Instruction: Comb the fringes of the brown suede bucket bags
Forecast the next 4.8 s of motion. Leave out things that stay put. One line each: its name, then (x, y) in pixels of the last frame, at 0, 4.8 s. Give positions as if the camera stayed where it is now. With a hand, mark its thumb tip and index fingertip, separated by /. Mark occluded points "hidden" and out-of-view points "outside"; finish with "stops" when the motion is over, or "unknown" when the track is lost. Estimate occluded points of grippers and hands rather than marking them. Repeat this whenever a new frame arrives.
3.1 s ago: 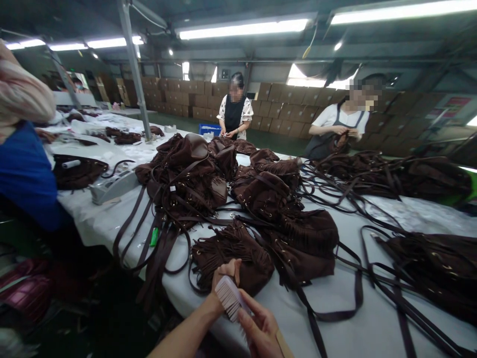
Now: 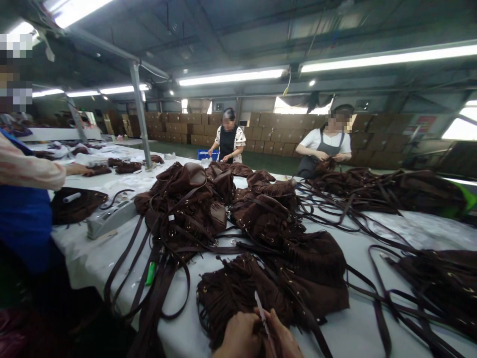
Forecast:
left hand: (263, 329)/(266, 331) (265, 257)/(260, 255)
right hand: (268, 309)/(253, 314) outside/(467, 345)

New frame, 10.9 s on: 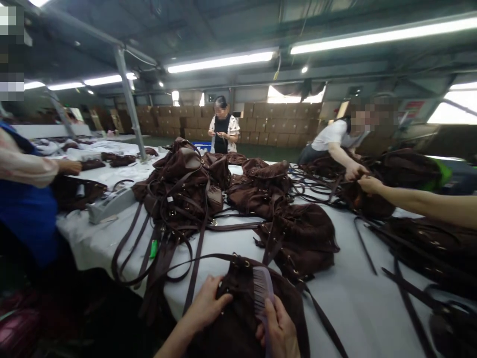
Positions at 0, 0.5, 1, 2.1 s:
light purple comb: (263, 296) (265, 303) (268, 309) (274, 302)
brown suede fringed bucket bag: (250, 313) (252, 318) (254, 324) (262, 321)

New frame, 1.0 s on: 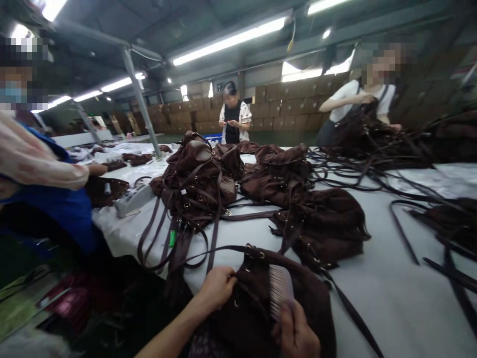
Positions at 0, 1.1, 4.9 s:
light purple comb: (282, 295) (289, 288) (286, 280)
left hand: (235, 273)/(234, 283) (268, 242)/(264, 249) (244, 264)/(239, 274)
right hand: (286, 305)/(280, 300) (295, 288)/(285, 284) (296, 283)/(287, 263)

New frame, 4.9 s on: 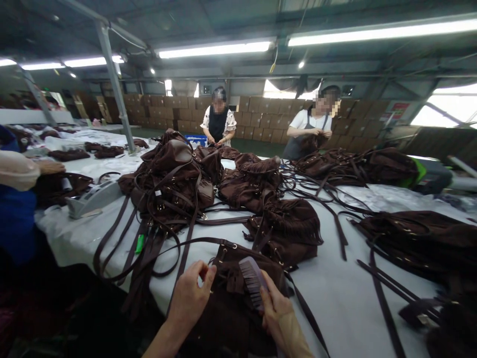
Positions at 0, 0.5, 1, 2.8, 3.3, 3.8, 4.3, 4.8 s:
light purple comb: (254, 282) (260, 286) (268, 276) hidden hidden (232, 283) (241, 255) (249, 262)
brown suede fringed bucket bag: (238, 306) (238, 306) (236, 300) hidden (241, 299) (226, 294) (238, 289) hidden
left hand: (217, 269)/(211, 279) (244, 282)/(247, 281) (248, 243)/(243, 251) unknown
right hand: (263, 285)/(256, 267) (265, 284)/(265, 272) (271, 270)/(272, 261) unknown

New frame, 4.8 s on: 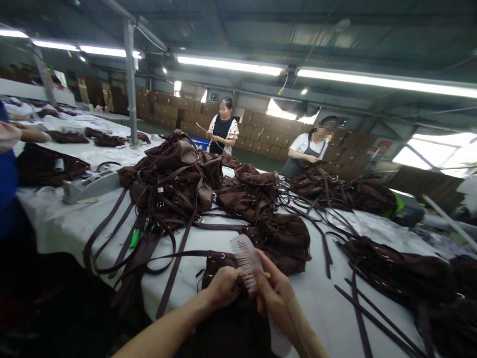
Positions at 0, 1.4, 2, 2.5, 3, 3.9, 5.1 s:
light purple comb: (250, 266) (253, 308) (254, 310) (257, 296) (249, 289) (252, 273) (214, 340)
brown suede fringed bucket bag: hidden (224, 313) (221, 318) (223, 317) (226, 312) (228, 309) (216, 296)
right hand: (253, 276)/(250, 256) (257, 309)/(253, 304) (260, 308)/(255, 303) (264, 293)/(258, 285) (254, 287)/(253, 278) (259, 275)/(255, 263) (237, 326)/(226, 318)

